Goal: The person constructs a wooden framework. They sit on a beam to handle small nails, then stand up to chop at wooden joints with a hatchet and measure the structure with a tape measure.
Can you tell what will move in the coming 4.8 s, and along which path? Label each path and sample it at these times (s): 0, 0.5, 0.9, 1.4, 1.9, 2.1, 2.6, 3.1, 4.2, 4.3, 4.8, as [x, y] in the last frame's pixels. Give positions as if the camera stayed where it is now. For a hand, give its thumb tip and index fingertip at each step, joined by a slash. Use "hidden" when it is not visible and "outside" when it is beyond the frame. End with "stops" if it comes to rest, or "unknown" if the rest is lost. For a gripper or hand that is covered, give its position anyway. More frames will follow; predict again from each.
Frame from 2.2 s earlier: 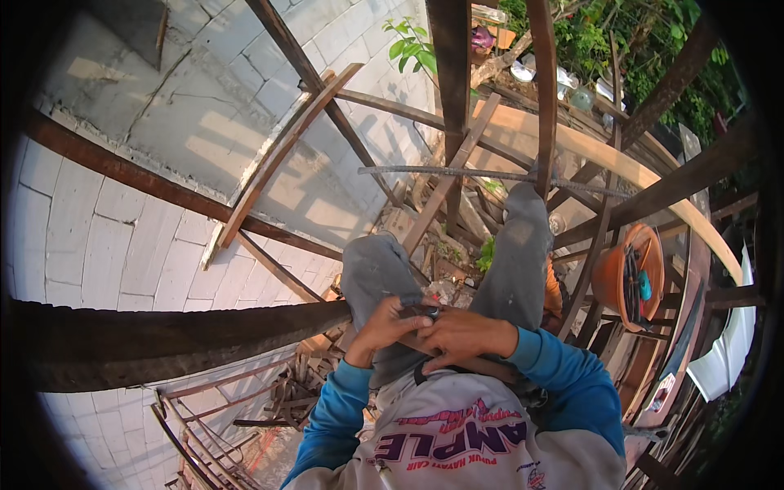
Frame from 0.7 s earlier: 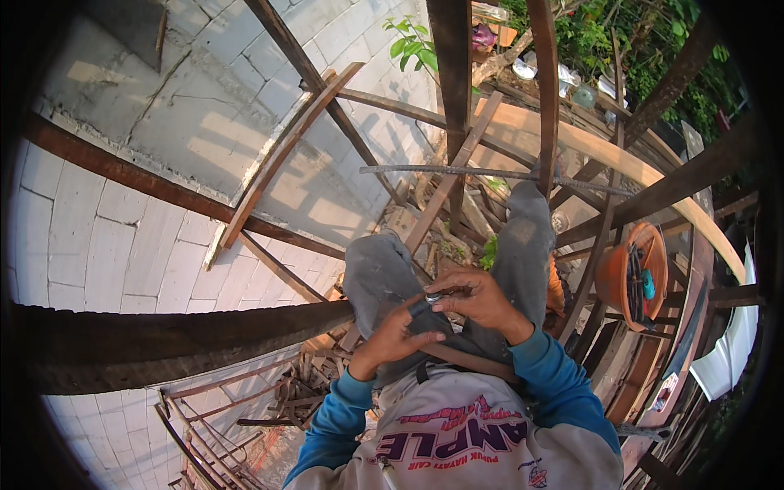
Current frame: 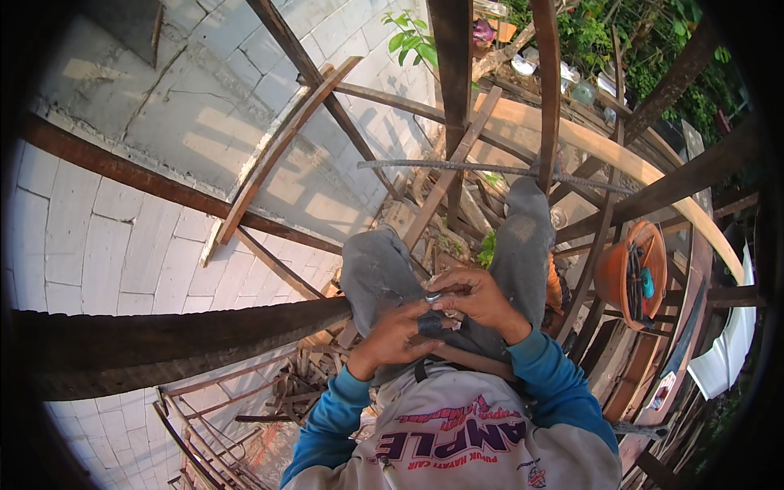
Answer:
left hand: [439, 345]/[452, 322] [444, 353]/[459, 328] [445, 351]/[459, 327] [445, 354]/[459, 328] [446, 355]/[460, 331] [449, 354]/[464, 329] [444, 354]/[453, 331] [439, 370]/[457, 348] [420, 428]/[449, 415] stops
right hand: [440, 304]/[435, 288] [432, 317]/[429, 301] [439, 314]/[432, 300] [436, 315]/[430, 300] [432, 320]/[426, 306] [434, 319]/[429, 306] [433, 319]/[429, 307] [433, 332]/[428, 315] [435, 401]/[424, 388] [436, 399]/[428, 387] [429, 406]/[423, 393]

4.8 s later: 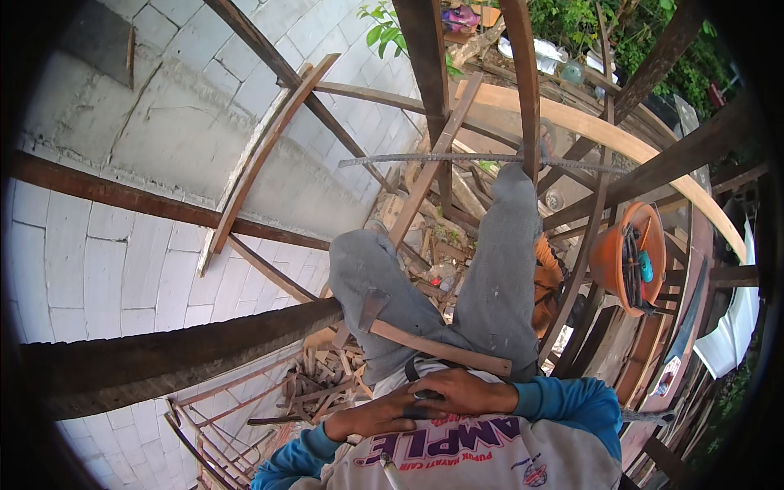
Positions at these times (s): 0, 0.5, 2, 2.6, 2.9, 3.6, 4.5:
hatchet with wooden handle: [414, 342] [414, 342] [414, 342] [414, 342] [414, 342] [414, 342] [388, 336]
left hand: [415, 429]/[443, 415] [407, 430]/[431, 414] [393, 425]/[409, 414] [411, 417]/[424, 401] [415, 416]/[432, 401] [424, 414]/[442, 401] [323, 377]/[295, 378]
right hand: [420, 406]/[413, 393] [413, 402]/[406, 389] [405, 403]/[400, 388] [409, 362]/[403, 348] [415, 366]/[406, 351] [408, 377]/[400, 364] [426, 352]/[433, 335]

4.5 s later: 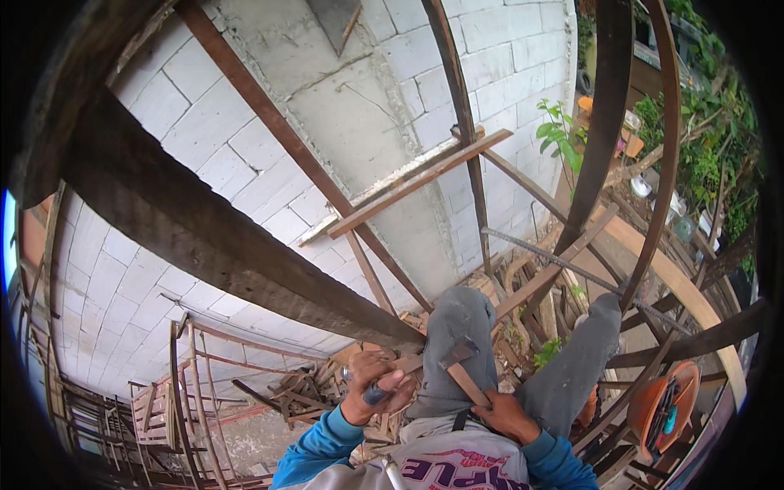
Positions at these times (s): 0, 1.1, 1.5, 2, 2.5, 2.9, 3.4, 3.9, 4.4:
hatchet with wooden handle: [466, 380] [482, 153] [228, 64] [332, 31] hidden hidden hidden outside [218, 84]
right hand: [475, 411]/[487, 400] [418, 316]/[429, 292] [261, 260]/[300, 233] [305, 290]/[350, 306] outside/[330, 407] outside/[454, 401] unknown

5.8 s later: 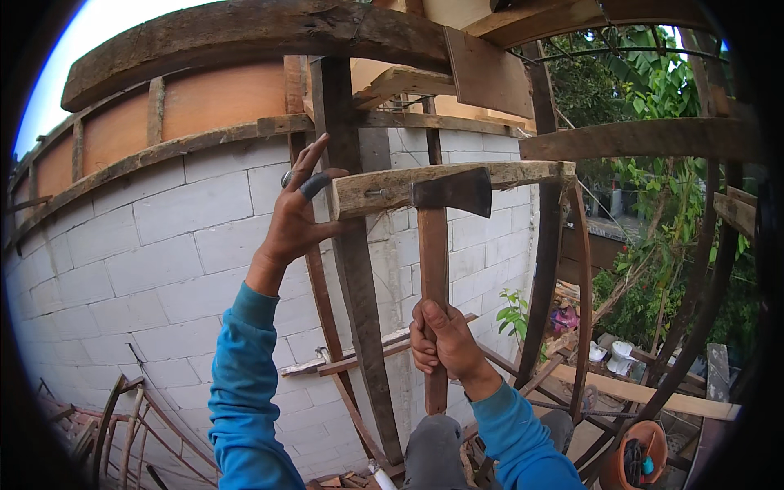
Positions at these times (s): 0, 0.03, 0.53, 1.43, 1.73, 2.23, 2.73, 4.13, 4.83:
hatchet with wooden handle: [434, 245] [448, 243] [425, 241] [551, 248] [441, 247] [595, 250] [493, 293] [533, 230] [533, 228]
short pale wooden batten with nail: [453, 180] [454, 177] [460, 183] [450, 185] [453, 186] [443, 199] [450, 209] [450, 180] [451, 181]
left hand: [350, 223]/[348, 178] [350, 222]/[349, 178] [350, 223]/[349, 180] [350, 222]/[348, 179] [348, 222]/[350, 179] [353, 219]/[349, 176] [350, 219]/[346, 175] [322, 216]/[312, 170] [327, 216]/[318, 171]
right hand: [432, 302]/[420, 327] [446, 295]/[430, 319] [426, 301]/[418, 326] [493, 307]/[479, 316] [435, 304]/[439, 316] [523, 297]/[506, 302] [467, 329]/[462, 339] [523, 241]/[518, 259] [522, 238]/[517, 257]

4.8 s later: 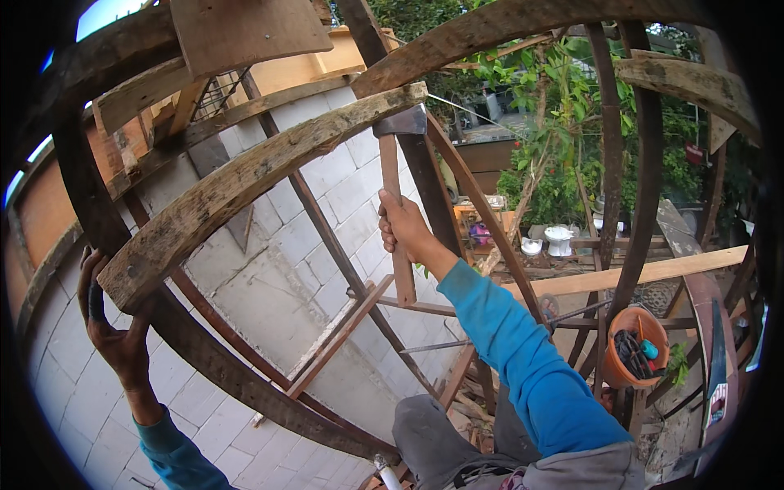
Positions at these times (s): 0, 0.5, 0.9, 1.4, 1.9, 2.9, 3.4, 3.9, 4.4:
hatchet with wooden handle: [391, 174] [383, 209] [229, 291] [263, 264] [361, 218] [416, 244] [234, 271] [329, 214] [600, 231]
short pale wooden batten with nail: [251, 175] [234, 184] [230, 187] [215, 194] [204, 206] [214, 200] [203, 188] [208, 205] [209, 202]
left hand: [142, 297]/[104, 258] [152, 296]/[115, 258] [154, 299]/[122, 257] [161, 302]/[131, 259] [153, 290]/[121, 247] [161, 292]/[132, 249] [157, 294]/[129, 254] [155, 290]/[121, 247] [163, 295]/[127, 251]
right hand: [382, 192]/[386, 215] [386, 249]/[391, 271] [277, 345]/[289, 348] [289, 331]/[308, 346] [338, 324]/[345, 340] [311, 333]/[320, 340] [307, 324]/[322, 339] [324, 318]/[333, 329] [415, 279]/[387, 298]

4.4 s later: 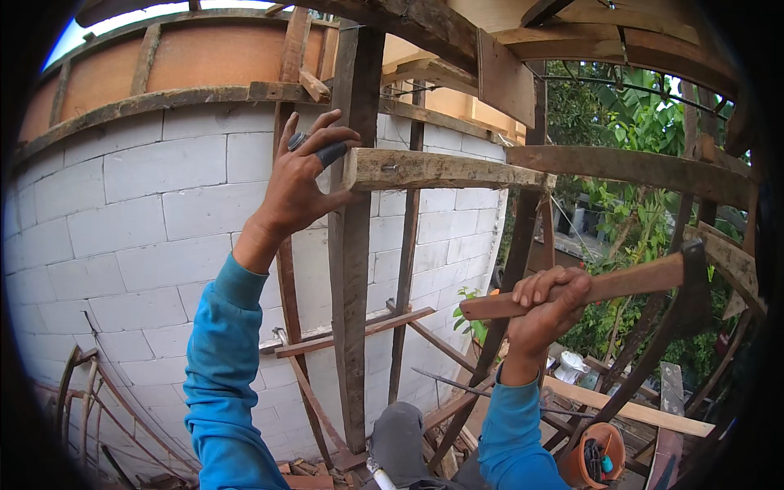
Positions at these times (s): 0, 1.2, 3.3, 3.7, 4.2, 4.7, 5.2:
hatchet with wooden handle: [631, 282] [618, 293] [531, 373] [440, 375] [417, 446] [450, 398] [509, 252]
short pale wooden batten with nail: [448, 170] [444, 169] [366, 165] [431, 179] [434, 176] [437, 173] [440, 170]
left hand: [350, 197]/[358, 149] [353, 195]/[360, 147] [330, 181]/[331, 134] [341, 182]/[344, 136] unknown
right hand: [551, 272]/[524, 280] [535, 280]/[513, 290] [513, 395]/[508, 408] [441, 400]/[444, 403] [424, 459]/[430, 465] [451, 422]/[449, 423] [489, 309]/[476, 310]

